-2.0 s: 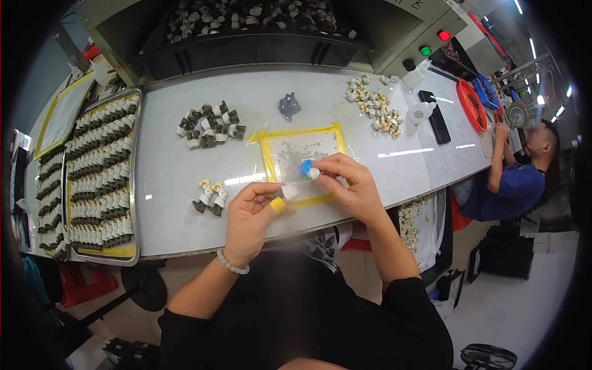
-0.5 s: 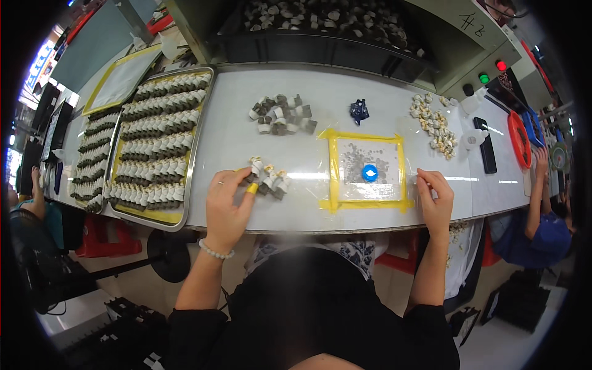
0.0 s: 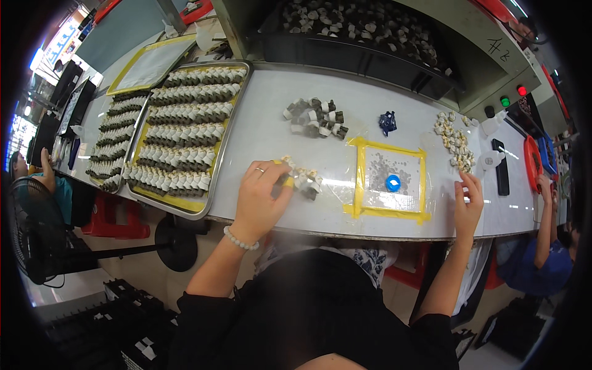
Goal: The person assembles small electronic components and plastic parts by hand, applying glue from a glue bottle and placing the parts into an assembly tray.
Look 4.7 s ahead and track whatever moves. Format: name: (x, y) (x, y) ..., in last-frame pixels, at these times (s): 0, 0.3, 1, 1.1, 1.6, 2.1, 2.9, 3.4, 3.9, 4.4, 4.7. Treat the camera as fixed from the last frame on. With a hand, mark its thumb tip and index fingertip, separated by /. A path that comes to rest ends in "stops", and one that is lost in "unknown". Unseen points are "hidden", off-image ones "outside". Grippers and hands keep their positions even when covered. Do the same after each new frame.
white and olive figurine: (285, 166) (278, 170) (285, 168) (286, 166) (296, 165) (294, 163) (299, 164) (302, 163) (305, 165) (176, 206) (180, 208)
white and olive figurine: (301, 180) (301, 180) (301, 180) (302, 176) (306, 177) (306, 177) (308, 177) (310, 176) (313, 176) (185, 207) (187, 209)
white and olive figurine: (313, 186) (313, 186) (313, 186) (313, 186) (317, 184) (318, 184) (319, 183) (320, 183) (319, 184) (196, 210) (195, 208)
white and gold figurine top: (286, 161) (280, 165) (286, 163) (288, 162) (298, 160) (295, 157) (300, 159) (303, 158) (307, 159) (177, 198) hidden
white and gold figurine top: hidden (453, 157) (447, 174) (447, 173) (447, 174) (453, 179) stops
left hand: (282, 185)/(285, 169) (276, 183)/(277, 174) (293, 196)/(289, 176) (297, 197)/(291, 176) (312, 198)/(303, 175) (302, 205)/(295, 172) (304, 201)/(304, 172) (306, 200)/(307, 170) (310, 194)/(311, 171) (197, 225)/(178, 206) (195, 218)/(178, 203)
right hand: (458, 183)/(460, 172) (456, 164)/(457, 152) (448, 180)/(450, 170) (447, 180)/(449, 170) (447, 180)/(448, 169) (434, 189)/(443, 174) (329, 194)/(322, 178) (329, 194)/(322, 178) (328, 189)/(329, 171) (337, 194)/(338, 167) (336, 194)/(337, 168)

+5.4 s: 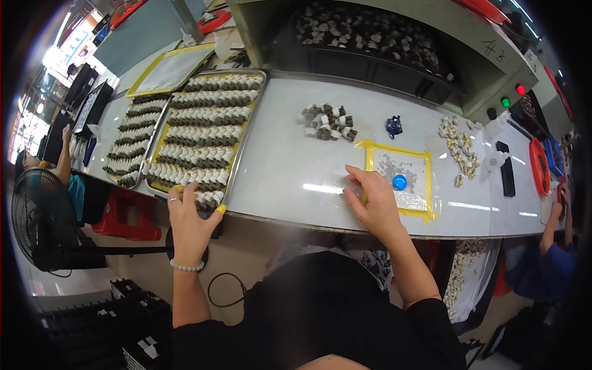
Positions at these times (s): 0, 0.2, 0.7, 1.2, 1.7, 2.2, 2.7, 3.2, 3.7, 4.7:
white and gold figurine top: (458, 180) (458, 180) (458, 180) (439, 183) (422, 185) (404, 182) (405, 180) (395, 193) (388, 198) hidden
white and olive figurine body: hidden hidden (317, 151) (322, 166) (382, 195) (383, 190) (381, 189) (383, 191) (383, 196) (345, 164)
left hand: (219, 209)/(198, 186) (260, 189)/(242, 156) (298, 160)/(309, 145) (314, 178)/(318, 161) (372, 209)/(373, 190) (370, 203)/(373, 187) (367, 200)/(368, 187) (368, 202)/(371, 189) (366, 204)/(369, 196) (333, 171)/(339, 160)
right hand: (350, 192)/(350, 169) (353, 192)/(354, 171) (465, 193)/(471, 183) (438, 191)/(442, 179) (421, 193)/(423, 181) (404, 190)/(403, 181) (403, 191)/(403, 180) (392, 205)/(392, 189) (390, 208)/(387, 193) (430, 197)/(431, 185)

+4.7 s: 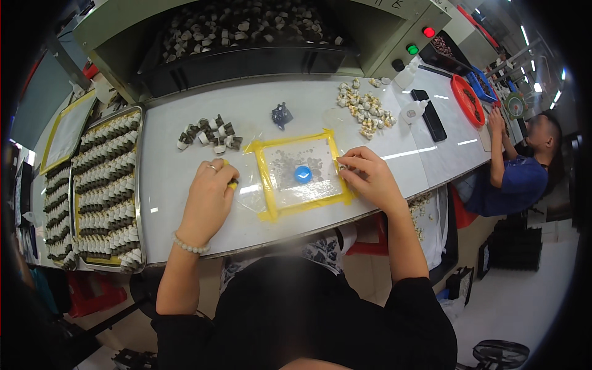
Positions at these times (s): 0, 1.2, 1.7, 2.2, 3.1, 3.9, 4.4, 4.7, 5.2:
translucent glue bottle: (412, 113) (412, 113) (412, 113) (412, 113) (412, 113) (412, 113) (412, 113) (415, 116) (358, 174)
white and olive figurine body: (231, 182) (193, 206) (193, 206) (193, 206) (193, 206) (193, 206) (201, 210) (201, 209) (206, 204)
white and olive figurine body: hidden (272, 204) (273, 201) (277, 201) (283, 205) (222, 211) (204, 213) (216, 210) (212, 209)
white and gold figurine top: (343, 166) (320, 173) (307, 175) (308, 173) (297, 201) (225, 200) (211, 201) (221, 198) (220, 198)
left hand: (230, 188)/(232, 174) (277, 217)/(274, 194) (273, 210)/(271, 192) (273, 209)/(271, 194) (275, 212)/(276, 198) (221, 227)/(214, 213) (214, 220)/(198, 204) (219, 219)/(202, 200) (216, 220)/(205, 201)
right hand: (346, 174)/(343, 161) (323, 179)/(319, 164) (312, 180)/(307, 170) (312, 179)/(307, 167) (300, 210)/(295, 193) (342, 189)/(339, 175) (408, 113)/(425, 106) (414, 112)/(414, 110) (357, 178)/(356, 169)

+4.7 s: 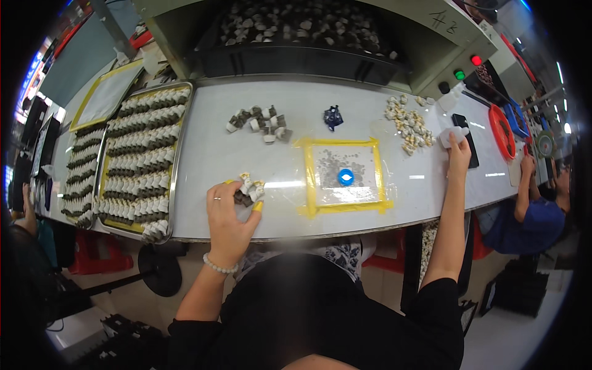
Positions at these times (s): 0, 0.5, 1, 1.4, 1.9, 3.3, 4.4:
translucent glue bottle: (451, 138) (395, 184) (376, 182) (375, 181) (400, 178) (449, 136) (448, 138)
white and gold figurine top: (245, 178) (249, 176) (250, 177) (249, 177) (252, 177) (129, 234) hidden
white and olive figurine body: (242, 192) (246, 188) (247, 190) (246, 189) (244, 191) (127, 241) (135, 233)
white and olive figurine body: (252, 196) (248, 195) (250, 196) (249, 196) (248, 197) (134, 239) (144, 231)
white and gold figurine top: (259, 186) (257, 186) (260, 187) (259, 187) (257, 188) (144, 229) hidden
left hand: (253, 206)/(240, 184) (249, 206)/(243, 186) (252, 207)/(244, 186) (249, 208)/(244, 186) (248, 211)/(239, 185) (135, 244)/(126, 232) (141, 242)/(131, 224)
right hand: (450, 134)/(450, 132) (391, 189)/(391, 180) (374, 192)/(384, 179) (375, 191)/(384, 177) (391, 191)/(395, 176) (449, 135)/(456, 127) (450, 136)/(457, 129)

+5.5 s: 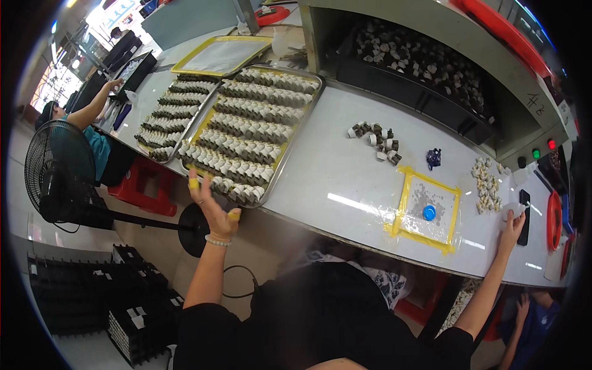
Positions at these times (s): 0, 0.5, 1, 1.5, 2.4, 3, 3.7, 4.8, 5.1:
empty tray with yellow tape: (223, 55) (223, 55) (223, 55) (222, 48) (263, 87) (531, 115) (517, 152) (337, 164) (285, 172)
yellow-lined metal tray of figurines: (251, 131) (251, 131) (251, 131) (251, 131) (251, 131) (227, 115) (228, 116) (194, 102) (191, 100)
metal tray of figurines: (176, 116) (176, 116) (176, 116) (176, 116) (176, 116) (176, 116) (172, 105) (153, 100) (153, 96)
left hand: (241, 205)/(213, 172) (195, 184)/(203, 186) (197, 81)/(205, 85) (212, 60)/(214, 63) (176, 198)/(184, 163) (287, 126)/(285, 103) (268, 124)/(272, 102) (219, 104)/(223, 90) (205, 113)/(207, 107)
right hand: (512, 212)/(519, 206) (514, 210)/(524, 204) (498, 236)/(517, 228) (482, 244)/(505, 232) (433, 184)/(403, 149) (525, 302)/(528, 292) (514, 306)/(518, 276) (410, 258)/(410, 222) (334, 250)/(337, 224)

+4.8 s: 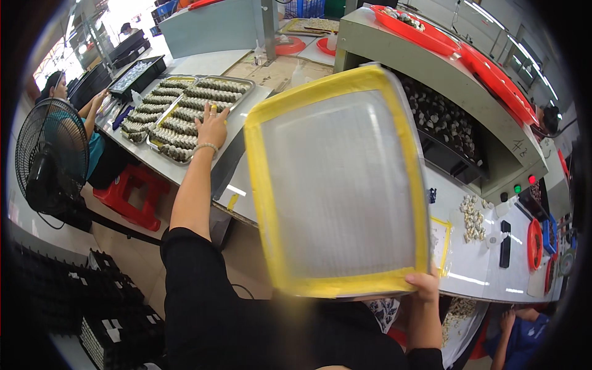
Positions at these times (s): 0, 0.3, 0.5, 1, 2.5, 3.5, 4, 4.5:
translucent glue bottle: (494, 238) (494, 238) (494, 238) (494, 238) (494, 238) (494, 237) (447, 255) (441, 249)
empty tray with yellow tape: (338, 190) (285, 194) (276, 190) (257, 167) (287, 159) stops
left hand: (220, 122)/(226, 109) (208, 127)/(210, 121) (222, 160)/(221, 149) (221, 132)/(229, 119) (351, 245)/(352, 212) (348, 240)/(351, 208) (354, 243)/(356, 212) unknown
right hand: (406, 279)/(404, 247) (329, 275)/(331, 250) (300, 268)/(301, 249) (304, 278)/(292, 258) (473, 194)/(476, 192) (486, 237)/(488, 231) (438, 259)/(440, 256) (437, 259)/(446, 254)

